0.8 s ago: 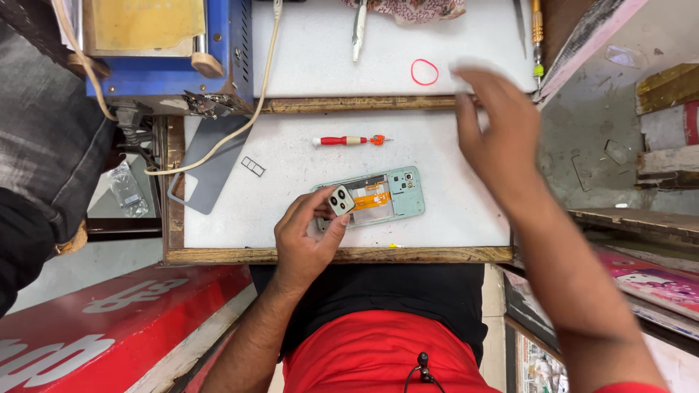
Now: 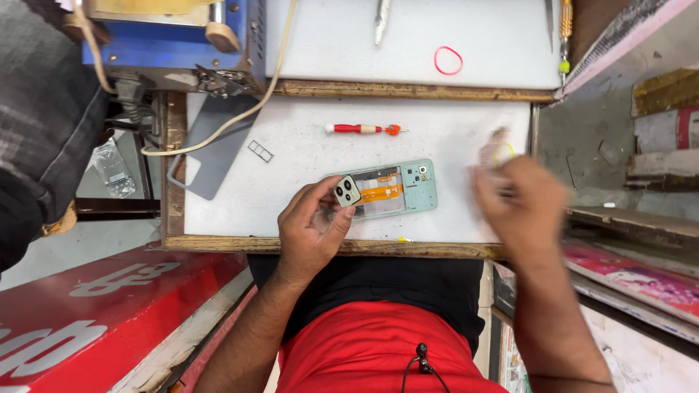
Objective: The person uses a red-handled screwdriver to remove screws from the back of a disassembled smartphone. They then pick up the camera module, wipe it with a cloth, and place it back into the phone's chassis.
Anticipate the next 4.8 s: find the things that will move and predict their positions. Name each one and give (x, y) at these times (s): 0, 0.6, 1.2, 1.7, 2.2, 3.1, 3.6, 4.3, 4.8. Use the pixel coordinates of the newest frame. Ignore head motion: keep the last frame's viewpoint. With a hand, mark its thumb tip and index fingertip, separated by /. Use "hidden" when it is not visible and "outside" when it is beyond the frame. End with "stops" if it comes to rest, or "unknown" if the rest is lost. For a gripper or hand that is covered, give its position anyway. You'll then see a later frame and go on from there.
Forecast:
phone camera module cover: (347, 191) (367, 195) stops
pink floral cloth: (497, 158) (443, 145) (442, 145) (442, 144) (435, 143) (422, 143) (420, 142) (424, 142) (462, 158)
left hand: (350, 207)/(338, 178) (365, 212)/(355, 183) stops
right hand: (475, 170)/(497, 178) (426, 191)/(423, 172) (427, 188)/(422, 171) (427, 187)/(421, 170) (424, 187)/(416, 168) (419, 187)/(414, 171) (418, 186)/(413, 169) (418, 189)/(409, 169) (493, 143)/(490, 130)

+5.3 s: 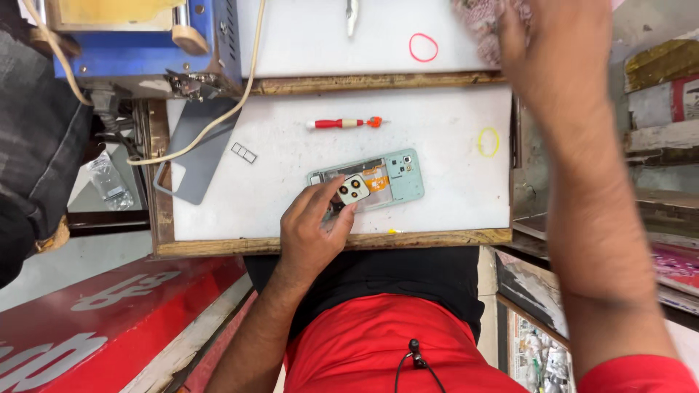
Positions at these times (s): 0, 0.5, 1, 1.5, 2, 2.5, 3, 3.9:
phone camera module cover: (353, 189) (406, 173) (405, 170) stops
pink floral cloth: (486, 24) (524, 17) stops
red-handled screwdriver: (346, 123) (346, 123) (346, 123) (346, 123) (346, 123) (346, 123) (352, 120) (328, 121)
left hand: (354, 205)/(343, 176) (402, 191)/(397, 159) (402, 186)/(396, 156) (399, 183)/(397, 162) (385, 187)/(398, 165) (379, 173)/(382, 150) (344, 127)/(341, 119) (340, 124)/(336, 113)
right hand: (522, 28)/(519, 14) (447, 168)/(443, 156) (428, 176)/(428, 158) (431, 176)/(421, 160) (423, 177)/(419, 161) (434, 179)/(419, 167) (443, 175)/(430, 161) (444, 175)/(432, 161)

